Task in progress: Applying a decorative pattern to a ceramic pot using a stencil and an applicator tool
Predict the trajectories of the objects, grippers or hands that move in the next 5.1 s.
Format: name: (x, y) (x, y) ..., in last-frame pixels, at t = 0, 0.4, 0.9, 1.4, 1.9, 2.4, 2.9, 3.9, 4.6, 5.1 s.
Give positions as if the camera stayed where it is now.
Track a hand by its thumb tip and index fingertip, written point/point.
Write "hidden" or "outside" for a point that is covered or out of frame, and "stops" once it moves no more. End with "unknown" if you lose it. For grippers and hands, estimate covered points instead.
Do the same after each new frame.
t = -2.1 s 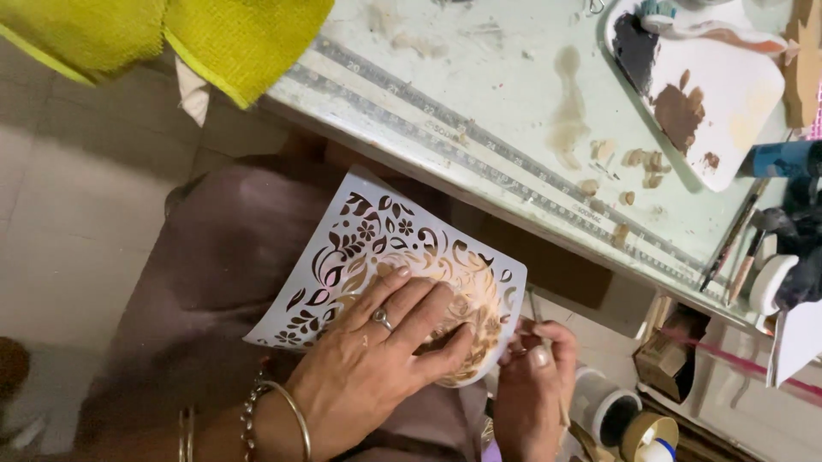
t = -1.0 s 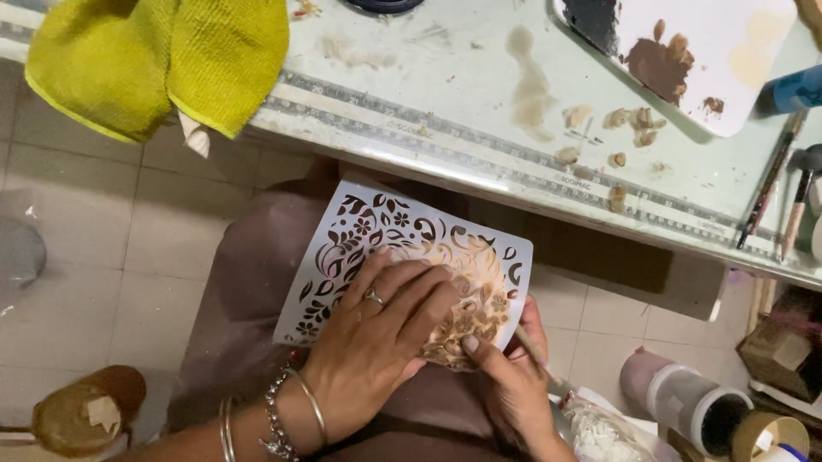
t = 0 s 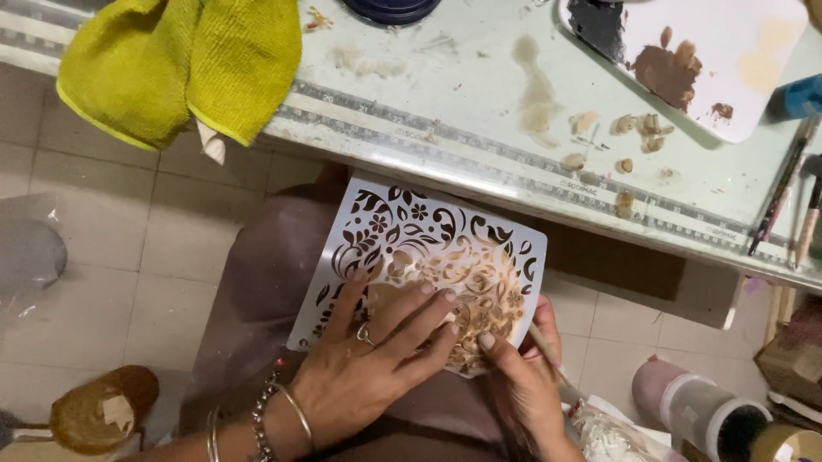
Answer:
white floral stencil sheet: (424, 269) (428, 276) (425, 276) (429, 284) (424, 286) (426, 283) (426, 282) (419, 270) (396, 261) (394, 260)
beige ceramic pot: (450, 302) (450, 301) (449, 296) (448, 298) (441, 300) (443, 301) (443, 299) (441, 297) (421, 287) (421, 288)
wooden-handled stencil brush: (546, 352) (547, 356) (545, 351) (549, 348) (555, 341) (556, 342) (557, 343) (546, 347) (539, 332) (524, 336)
left hand: (417, 358)/(450, 331) (414, 352)/(449, 328) (411, 338)/(444, 318) (394, 381)/(413, 322) (402, 370)/(396, 369) (398, 385)/(389, 388) (421, 363)/(413, 370) (412, 350)/(443, 333) (405, 344)/(429, 329) (406, 341)/(430, 330)
right hand: (486, 341)/(515, 294) (484, 342)/(514, 287) (482, 336)/(512, 282) (483, 330)/(510, 279) (491, 323)/(515, 277) (491, 325)/(518, 281) (492, 326)/(519, 280) (499, 334)/(526, 306) (495, 321)/(497, 318) (474, 321)/(475, 319)

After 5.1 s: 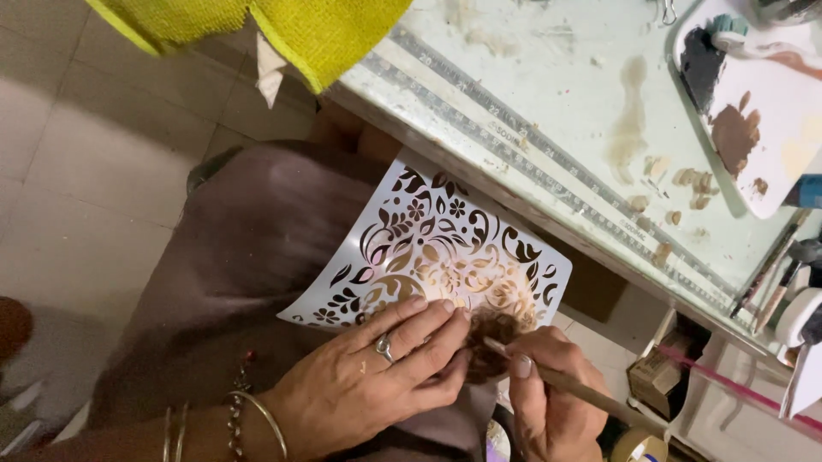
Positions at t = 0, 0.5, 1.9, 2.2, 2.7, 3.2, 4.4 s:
white floral stencil sheet: (432, 269) (430, 268) (428, 268) (421, 266) (420, 264) (423, 263) (460, 318)
beige ceramic pot: (460, 308) (456, 307) (454, 303) (448, 299) (447, 294) (447, 293) (493, 351)
wooden-handled stencil brush: (572, 385) (549, 411) (602, 359) (566, 320) (563, 321) (564, 322) (566, 446)
left hand: (436, 366)/(463, 357) (434, 370)/(463, 357) (441, 370)/(462, 354) (437, 364)/(459, 352) (439, 354)/(451, 359) (438, 361)/(448, 361) (418, 403)/(493, 419)
right hand: (519, 359)/(510, 352) (508, 378)/(502, 361) (558, 333)/(551, 337) (527, 308)/(517, 304) (522, 311)/(512, 314) (524, 314)/(507, 319) (485, 405)/(545, 407)

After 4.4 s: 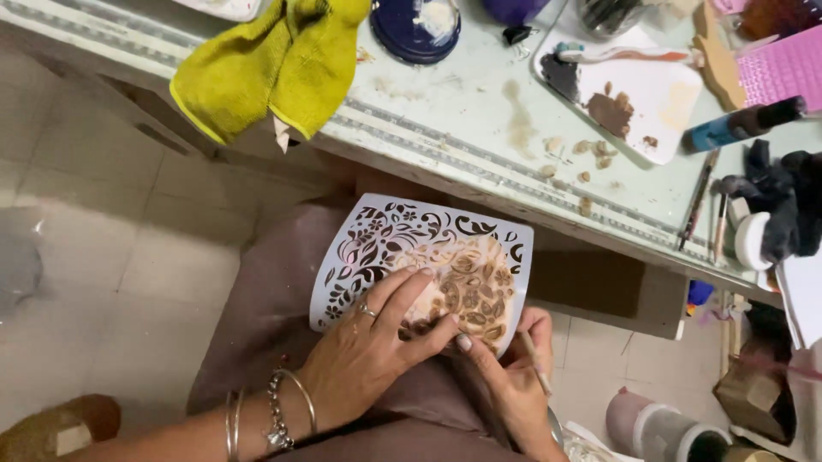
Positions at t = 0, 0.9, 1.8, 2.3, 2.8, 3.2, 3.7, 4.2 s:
white floral stencil sheet: (426, 269) (480, 457) (489, 450) (507, 333) (465, 356) (433, 392) (449, 401) (454, 386)
beige ceramic pot: (456, 289) (496, 325) (493, 306) (444, 216) (423, 261) (383, 286) (398, 267) (391, 269)
wooden-handled stencil brush: (536, 359) (663, 312) (669, 308) (716, 401) (694, 408) (624, 405) (646, 385) (629, 352)
left hand: (405, 329)/(450, 319) outside/(521, 291) (506, 437)/(479, 374) (433, 336)/(324, 329) (391, 354)/(397, 285) (318, 376)/(369, 266) (368, 340)/(389, 279) (353, 292)/(372, 254)
right hand: (467, 340)/(516, 335) (596, 395)/(628, 332) (591, 389)/(619, 302) (597, 382)/(700, 375) (574, 410)/outside (545, 422)/(529, 423) (594, 444)/(577, 414) (573, 419)/(613, 430)

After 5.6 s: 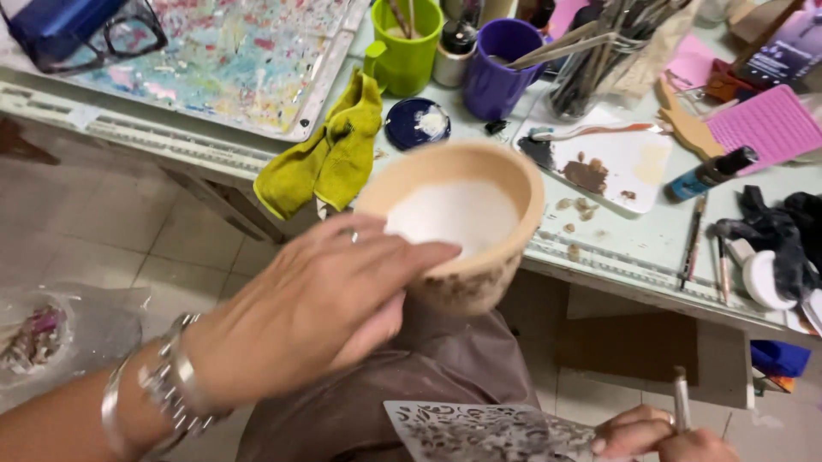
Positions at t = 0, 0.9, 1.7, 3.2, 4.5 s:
white floral stencil sheet: (488, 436) (508, 357) (453, 309) (441, 300) (448, 295)
beige ceramic pot: (452, 225) (477, 188) stops
wooden-handled stencil brush: (682, 404) (672, 429) (504, 378) (529, 372) (479, 329)
yellow-green cloth: (324, 154) (336, 132) (401, 298) (421, 349) (453, 320)
left hand: (401, 303)/(446, 252) (353, 170)/(337, 124) (433, 320)/(427, 298) (446, 372)/(444, 353) (426, 304)/(447, 303)
right hand: (644, 433)/outside (586, 435)/(563, 397) (491, 366)/(501, 389) (507, 384)/(498, 363) (446, 331)/(462, 311)

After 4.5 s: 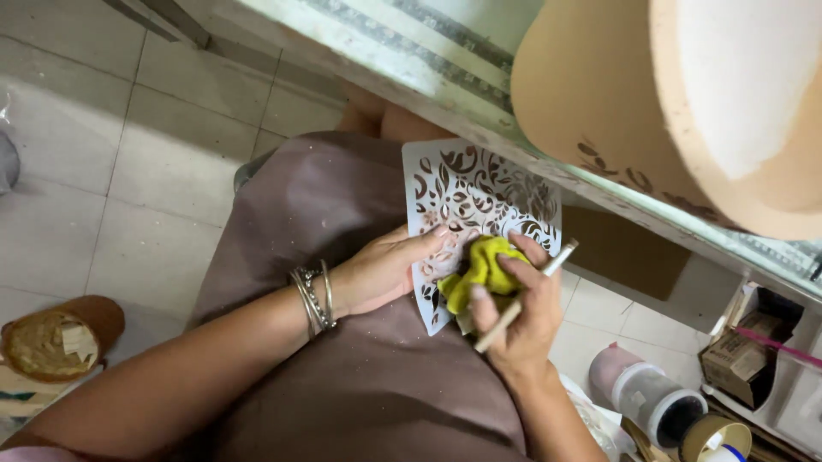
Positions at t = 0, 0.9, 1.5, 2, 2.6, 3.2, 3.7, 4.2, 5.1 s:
white floral stencil sheet: (478, 225) (481, 228) (510, 267) (534, 356) (547, 383) (491, 381) (493, 382) (510, 403) (470, 422)
wooden-handled stencil brush: (524, 296) (500, 300) (511, 390) outside outside outside outside outside outside
yellow-green cloth: (485, 272) (467, 289) (487, 409) outside hidden hidden outside hidden outside
left hand: (444, 234)/(472, 233) (442, 241)/(484, 241) (463, 308)/(515, 310) (448, 430)/(488, 358) (432, 419)/(484, 417) (443, 421)/(517, 400) (427, 399)/(512, 395) (369, 354)/(483, 327) (267, 331)/(404, 328)
right hand: (474, 286)/(503, 262) (463, 283)/(470, 283) (469, 357)/(473, 351) outside outside outside/(622, 449) outside/(573, 457) outside (604, 454)/(694, 449)

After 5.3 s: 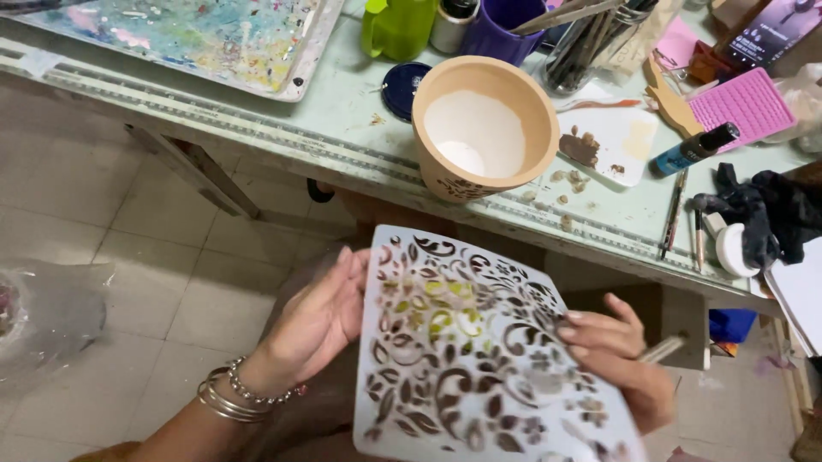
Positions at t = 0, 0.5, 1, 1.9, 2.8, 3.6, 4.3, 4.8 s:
white floral stencil sheet: (482, 359) (692, 334) (668, 326) (591, 303) (538, 294) (537, 290) (501, 281) (500, 287)
beige ceramic pot: (483, 127) (487, 130) (455, 227) (430, 252) (426, 262) (442, 268) (445, 272) (444, 282)
wooden-handled stencil brush: (658, 352) hidden hidden (682, 364) (638, 351) (632, 361) (604, 356) (608, 357)
left hand: (347, 254)/(397, 247) (404, 166)/(460, 162) (405, 270)/(412, 244) (383, 292)/(391, 253) (384, 298)/(368, 228) (389, 313)/(398, 290) (388, 319)/(390, 316) (398, 318)/(383, 315)
right hand: (580, 378)/(576, 355) (747, 420)/(796, 415) unknown

